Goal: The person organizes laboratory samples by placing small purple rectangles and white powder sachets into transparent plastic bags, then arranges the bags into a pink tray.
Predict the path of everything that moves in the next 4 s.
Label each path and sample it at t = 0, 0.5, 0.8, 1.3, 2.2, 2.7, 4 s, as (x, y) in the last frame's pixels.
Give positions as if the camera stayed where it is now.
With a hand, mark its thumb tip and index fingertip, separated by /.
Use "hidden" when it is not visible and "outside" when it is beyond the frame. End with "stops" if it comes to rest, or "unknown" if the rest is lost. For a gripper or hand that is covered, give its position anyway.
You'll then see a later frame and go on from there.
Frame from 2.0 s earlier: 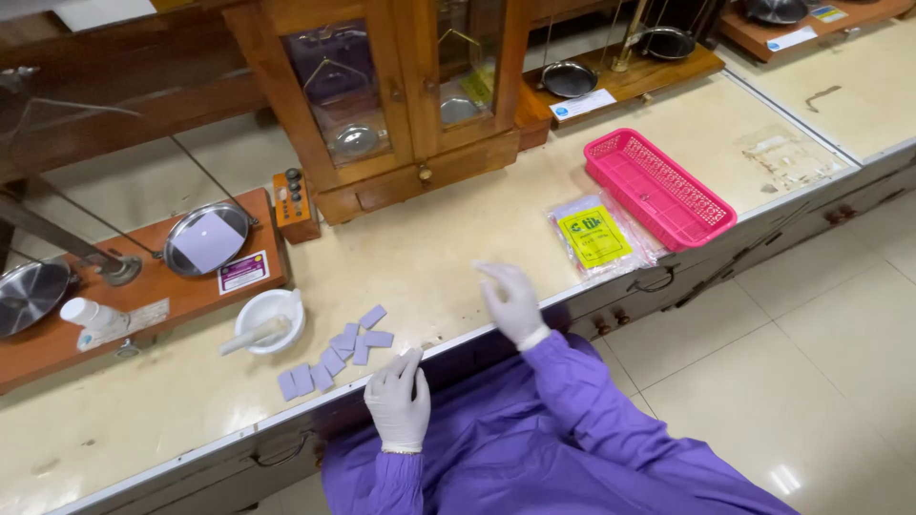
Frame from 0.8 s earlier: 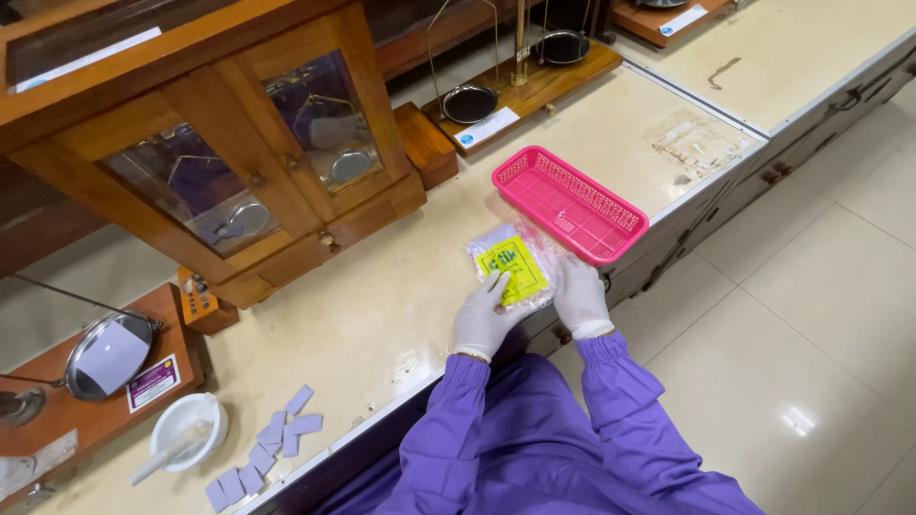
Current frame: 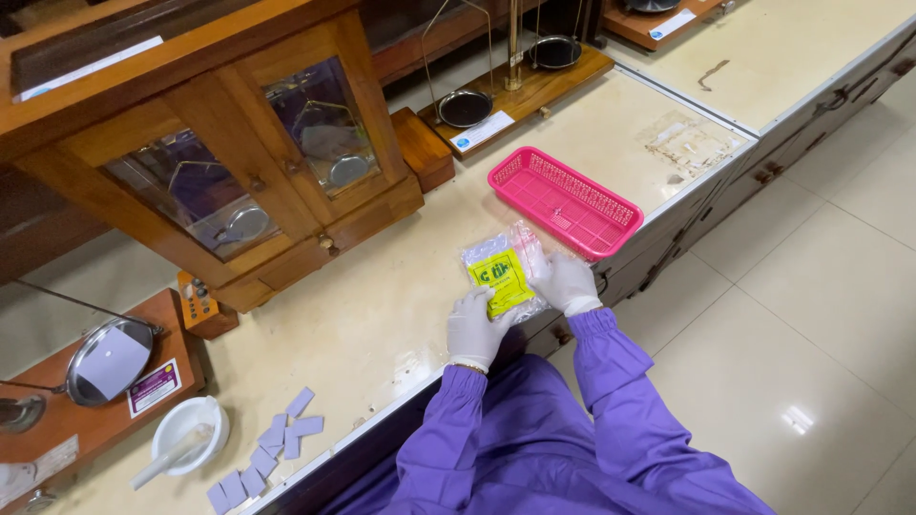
plastic bag pack with yellow label: (502, 279) (506, 282) (506, 280) (519, 269) stops
stack of clear zip bags: (531, 255) (546, 251) (567, 234) (480, 282) (431, 335) (424, 358) (424, 358)
clear zip bag with red seal: hidden hidden hidden hidden hidden (430, 328) (343, 481)
left hand: (514, 314)/(492, 292) (518, 314)/(494, 295) (516, 313)/(494, 294) (483, 306)/(476, 290) (402, 371)/(373, 352) (389, 384)/(357, 363) (331, 492)/(296, 493)
right hand: (529, 280)/(545, 264) (549, 266)/(561, 269) (568, 250)/(579, 248) (492, 291)/(493, 279) (452, 323)/(454, 318) (448, 329)/(446, 320) (383, 451)/(374, 449)

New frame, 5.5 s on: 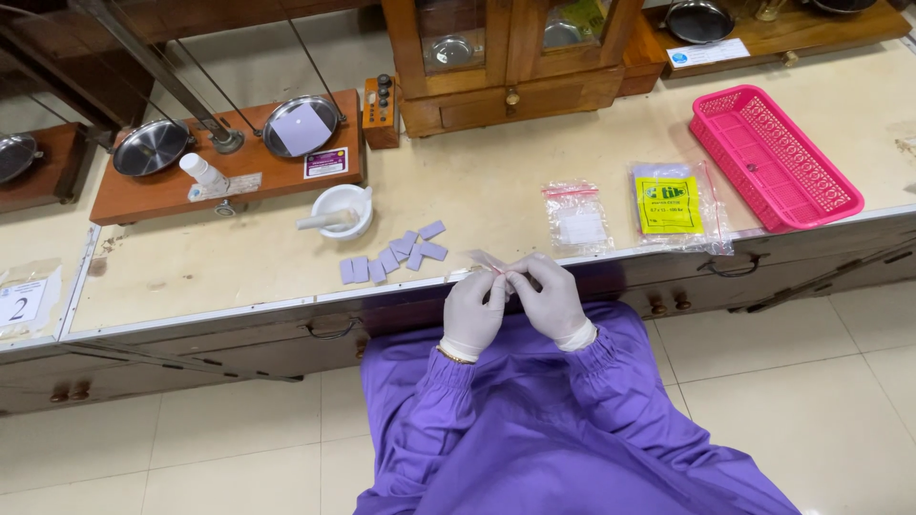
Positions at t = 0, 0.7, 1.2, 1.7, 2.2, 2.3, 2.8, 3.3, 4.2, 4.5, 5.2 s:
clear zip bag with red seal: (488, 266) (494, 268) (493, 299) (499, 312) (491, 309) (491, 316) (445, 305) (396, 307) (419, 312) (434, 309) (437, 308)
small purple sachet: (434, 250) (434, 250) (434, 250) (434, 250) (434, 250) (434, 250) (434, 250) (435, 256) (431, 266) (439, 281) (445, 293)
left hand: (503, 275)/(500, 296) (486, 275)/(479, 294) (500, 300)/(465, 243) (498, 314)/(490, 306) (505, 336)/(494, 306) (494, 334)/(496, 304) (446, 304)/(445, 298) (399, 301)/(397, 297) (422, 302)/(420, 294) (435, 303)/(434, 293) (433, 291)/(431, 285)
right hand: (505, 274)/(503, 274) (512, 269)/(511, 267) (521, 289)/(512, 292) (536, 284)/(522, 287) (504, 308)/(507, 306) (500, 313)/(502, 313) (470, 267)/(464, 262) (431, 264)/(438, 250) (436, 260)/(430, 252) (437, 272)/(429, 271) (445, 274)/(438, 276)

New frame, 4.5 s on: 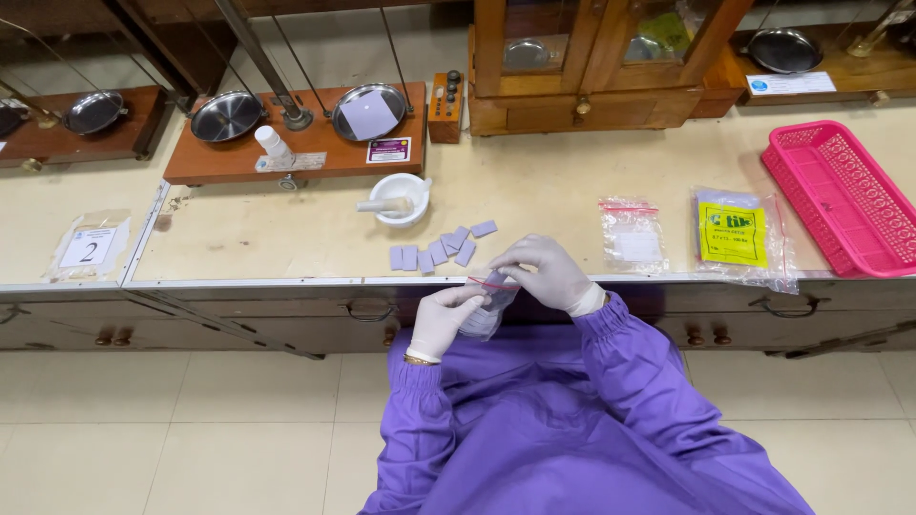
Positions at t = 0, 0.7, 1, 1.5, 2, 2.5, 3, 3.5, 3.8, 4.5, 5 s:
clear zip bag with red seal: (487, 306) (490, 305) (485, 309) (485, 309) (487, 311) (464, 295) (468, 297) (474, 297) (478, 296) (491, 310) (488, 316)
small purple sachet: (494, 279) (500, 291) (495, 308) (494, 309) hidden hidden hidden hidden hidden hidden hidden
small purple sachet: (484, 229) (484, 229) (484, 229) (484, 229) (484, 229) (484, 229) (483, 234) (487, 252) (496, 263) (497, 283) hidden
left hand: (487, 300)/(487, 290) (485, 287)/(484, 282) (486, 288)/(484, 284) (482, 287)/(481, 284) (481, 286)/(487, 284) (462, 283)/(463, 280) (466, 286)/(461, 282) (474, 288)/(464, 281) (477, 290)/(467, 283) (492, 294)/(488, 288) (489, 286)/(486, 281)
right hand: (496, 269)/(489, 267) (506, 273)/(499, 274) (499, 309)/(496, 296) (508, 303)/(506, 302) (508, 292)/(511, 294) (488, 240)/(481, 235) (490, 241)/(494, 231) (498, 250)/(500, 242) (505, 256)/(506, 253) (496, 270)/(495, 267) (498, 296)/(489, 288)

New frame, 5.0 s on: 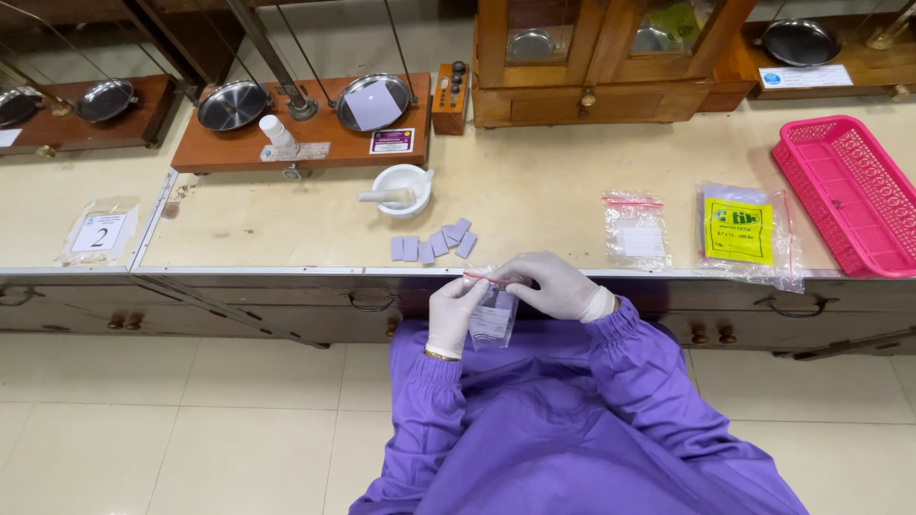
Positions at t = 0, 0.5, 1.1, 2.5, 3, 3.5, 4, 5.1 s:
clear zip bag with red seal: (492, 310) (492, 308) (459, 305) (508, 307) (508, 306) (517, 307) (528, 293) (523, 292)
small purple sachet: (467, 245) (467, 245) (471, 245) (514, 290) (513, 305) hidden hidden hidden
left hand: (494, 281)/(491, 276) (488, 289)/(487, 285) (445, 284)/(442, 281) (503, 288)/(500, 283) (512, 285)/(509, 280) (523, 287)/(518, 282) stops
right hand: (503, 291)/(494, 283) (496, 282)/(487, 280) (469, 254)/(479, 240) (519, 279)/(516, 277) (526, 307)/(526, 297) (536, 303)/(535, 303) (529, 288)/(526, 258) (528, 293)/(530, 289)

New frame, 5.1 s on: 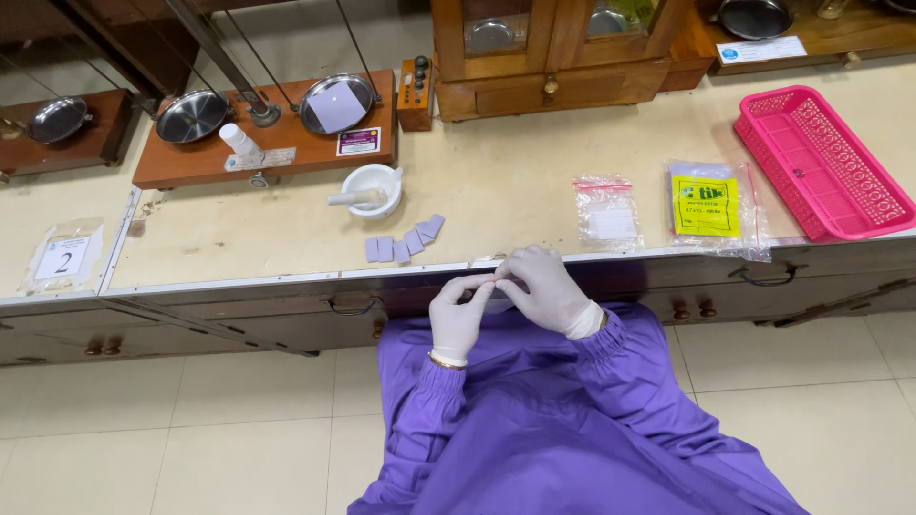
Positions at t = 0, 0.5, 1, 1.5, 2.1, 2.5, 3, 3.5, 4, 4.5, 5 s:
clear zip bag with red seal: (495, 285) (493, 280) (497, 288) (501, 290) (502, 289) (503, 289) (507, 290) (508, 287) (520, 291) (517, 292) (516, 206)
left hand: (495, 284)/(492, 277) (494, 285)/(494, 281) (488, 281)/(487, 278) (505, 286)/(502, 278) (506, 288)/(501, 281) (504, 286)/(501, 278) (501, 279)/(504, 275) (501, 281)/(500, 274) (504, 282)/(504, 276) (496, 275)/(497, 269) (544, 283)/(517, 241)
right hand: (500, 285)/(502, 282) (501, 287)/(503, 285) (510, 286)/(510, 281) (512, 285)/(512, 282) (508, 289)/(509, 289) (512, 287)/(513, 288) (521, 282)/(521, 285) (526, 275)/(527, 279) (528, 278)/(531, 282) (515, 288)/(528, 283) (519, 192)/(524, 186)

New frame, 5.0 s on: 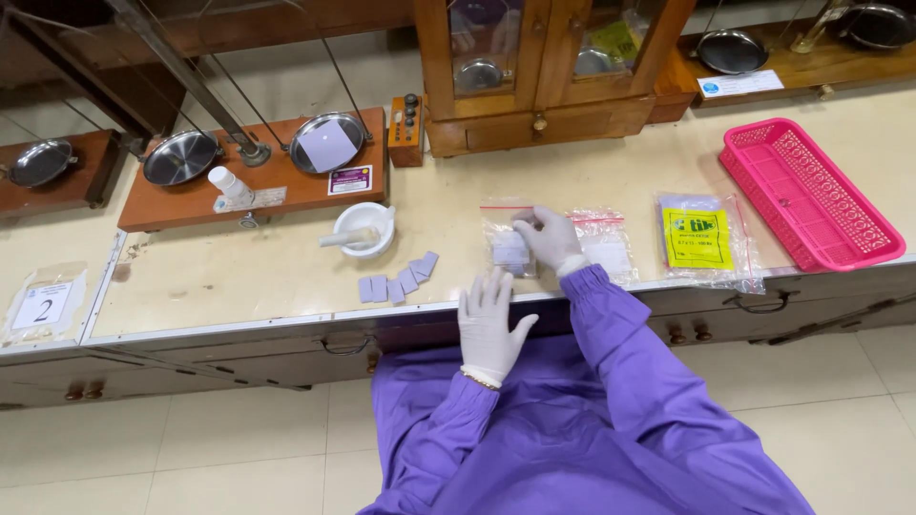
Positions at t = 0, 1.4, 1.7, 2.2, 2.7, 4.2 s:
clear zip bag with red seal: (508, 237) (506, 207) stops
clear zip bag with red seal: hidden (599, 240) (597, 238) (488, 338) (493, 323) (498, 313)
left hand: (538, 316)/(510, 275) (531, 259)/(515, 224) (523, 271)/(516, 246) (493, 330)/(488, 325) (500, 325)/(472, 339) (507, 328)/(505, 323)
right hand: (510, 224)/(515, 218) (613, 229)/(627, 222) (613, 234)/(614, 228) (508, 320)/(493, 314) (516, 309)/(512, 304) (510, 328)/(505, 316)

